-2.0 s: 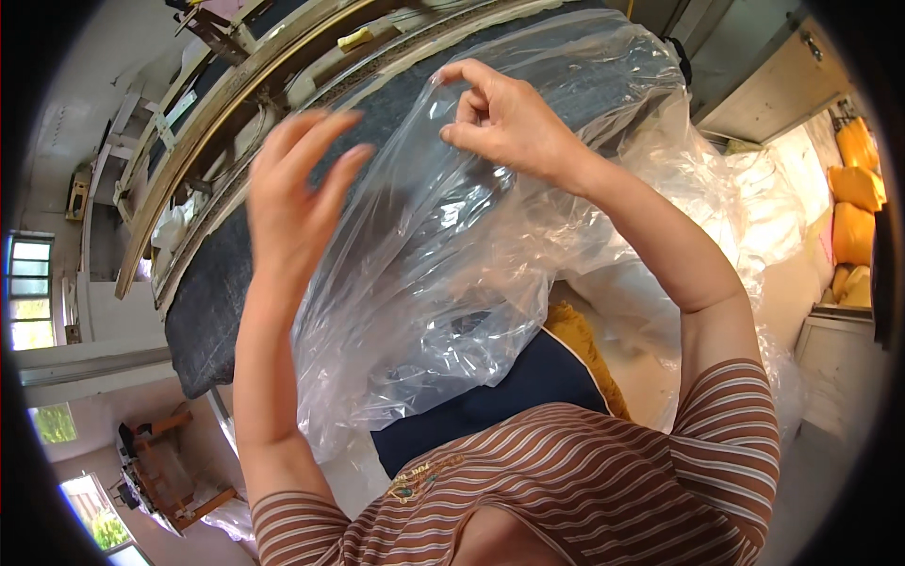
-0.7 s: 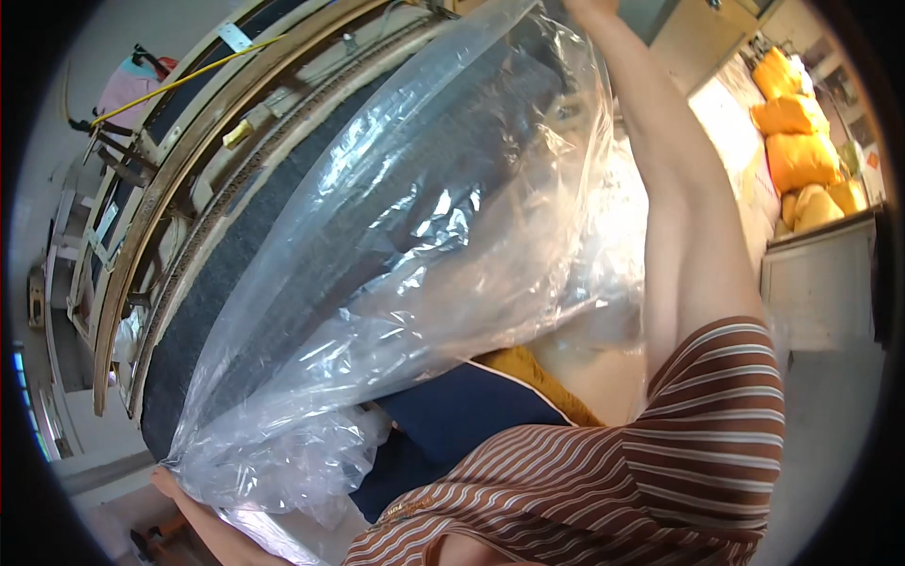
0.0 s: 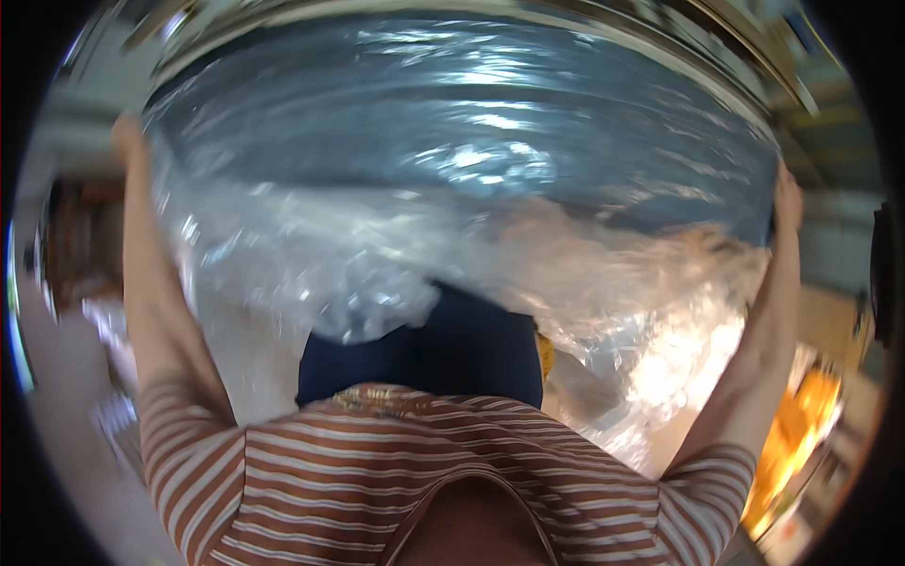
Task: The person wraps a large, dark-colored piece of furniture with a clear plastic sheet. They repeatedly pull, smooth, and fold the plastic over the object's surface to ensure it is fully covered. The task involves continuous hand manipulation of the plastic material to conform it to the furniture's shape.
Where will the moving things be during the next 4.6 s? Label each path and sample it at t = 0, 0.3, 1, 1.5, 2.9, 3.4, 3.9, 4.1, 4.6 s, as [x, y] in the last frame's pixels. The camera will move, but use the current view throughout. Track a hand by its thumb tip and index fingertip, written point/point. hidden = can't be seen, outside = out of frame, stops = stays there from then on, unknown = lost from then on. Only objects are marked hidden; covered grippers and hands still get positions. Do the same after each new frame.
large clear plastic sheet: [445, 205] [392, 218] [469, 135] [539, 246] [501, 201] [494, 233] [427, 194] [425, 179] [450, 159]
left hand: [146, 111]/[145, 114] [134, 116]/[137, 117] [144, 109]/[149, 113] [153, 94]/[160, 91] [107, 172]/[107, 170] [104, 286]/[97, 265] [130, 112]/[133, 114] [162, 81]/[166, 80] [182, 50]/[179, 58]
right hand: [781, 158]/[779, 162] [624, 226]/[602, 230] unknown

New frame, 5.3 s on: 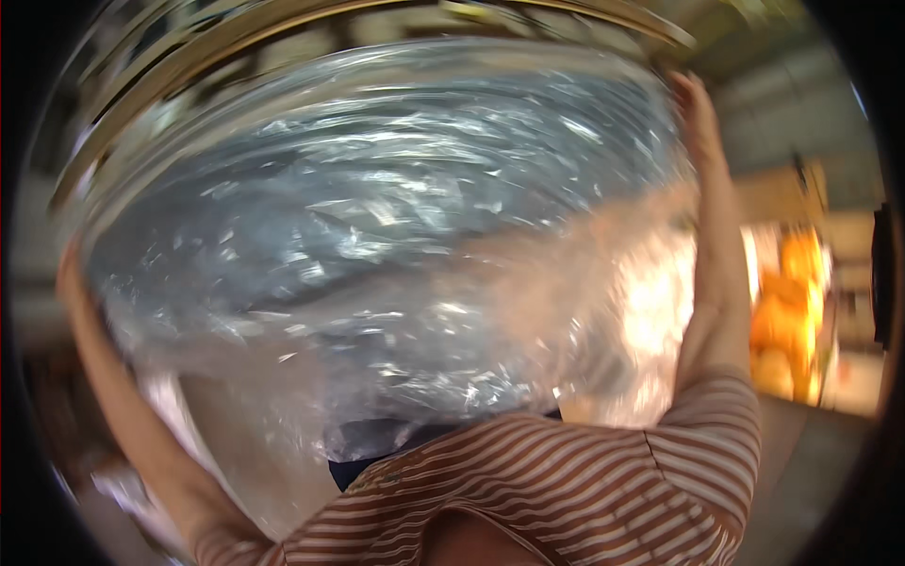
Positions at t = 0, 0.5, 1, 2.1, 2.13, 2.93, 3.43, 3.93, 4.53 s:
large clear plastic sheet: [396, 241] [445, 317] [552, 340] [550, 322] [550, 322] [537, 324] [498, 287] [479, 247] [478, 225]
left hand: [83, 235]/[90, 230] [68, 266]/[55, 261] [450, 281]/[455, 265] [613, 334]/[640, 283] [612, 334]/[642, 283] [600, 328]/[632, 277] [528, 122]/[514, 135] [485, 70]/[472, 70] [477, 41]/[453, 48]
right hand: [700, 85]/[680, 79] [592, 328]/[605, 323] [654, 292]/[636, 297] [686, 285]/[684, 264] [686, 286]/[682, 262] [680, 278]/[671, 261] [590, 57]/[592, 56] [584, 72]/[586, 74] [576, 54]/[586, 57]

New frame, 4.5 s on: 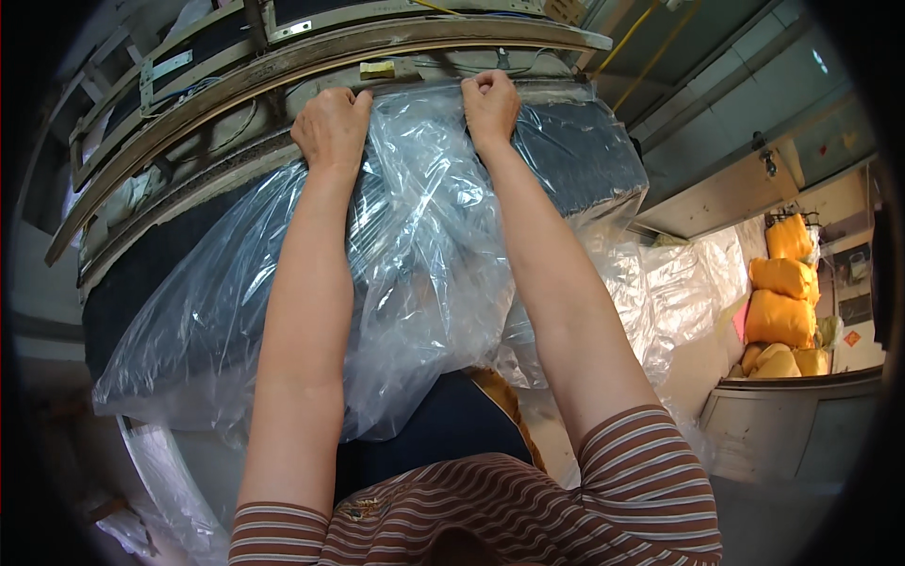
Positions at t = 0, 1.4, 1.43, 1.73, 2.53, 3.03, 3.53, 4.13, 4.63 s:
large clear plastic sheet: [396, 269] [400, 296] [397, 296] [412, 271] [402, 305] [384, 356] [307, 306] [314, 281] [311, 282]
left hand: [368, 95]/[351, 106] [376, 233]/[372, 216] [335, 211]/[329, 195] [260, 191]/[254, 182] [154, 402]/[155, 404] [218, 498]/[213, 495] [80, 357]/[82, 349] [112, 231]/[110, 239] [98, 249]/[103, 260]
right hand: [470, 83]/[482, 84] [634, 151]/[617, 149] [645, 157]/[630, 155] [637, 132]/[639, 136] [497, 118]/[507, 117] [442, 142]/[456, 136] [443, 63]/[447, 66] [461, 81]/[484, 75] [486, 61]/[497, 75]

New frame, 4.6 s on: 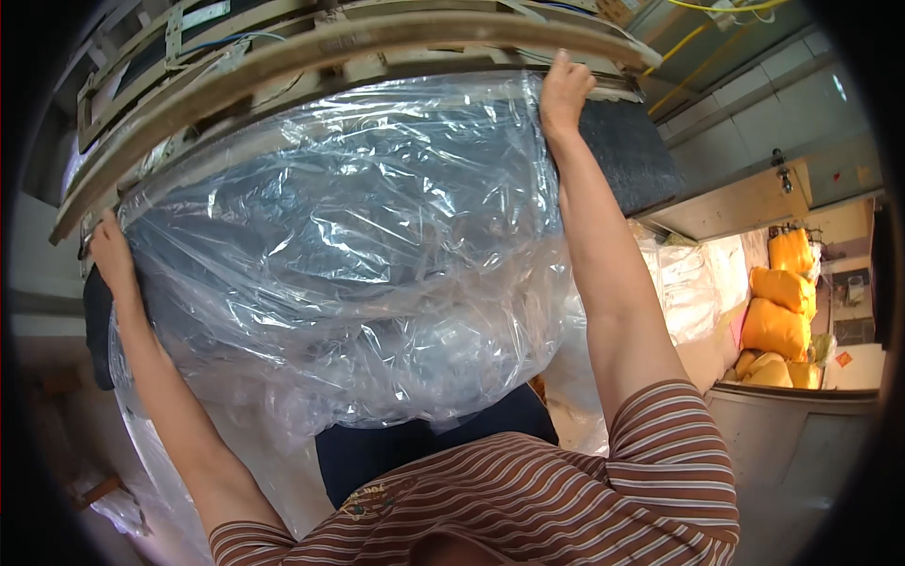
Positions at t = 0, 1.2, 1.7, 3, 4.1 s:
large clear plastic sheet: [361, 255] [512, 398] [498, 441] [479, 292] [323, 337]
left hand: [109, 210]/[112, 222] [577, 312]/[566, 298] [538, 362]/[552, 340] [129, 311]/[126, 306] [76, 293]/[75, 298]
right hand: [557, 53]/[562, 68] [584, 342]/[575, 333] [587, 394]/[540, 375] [686, 141]/[686, 127] [464, 439]/[436, 414]

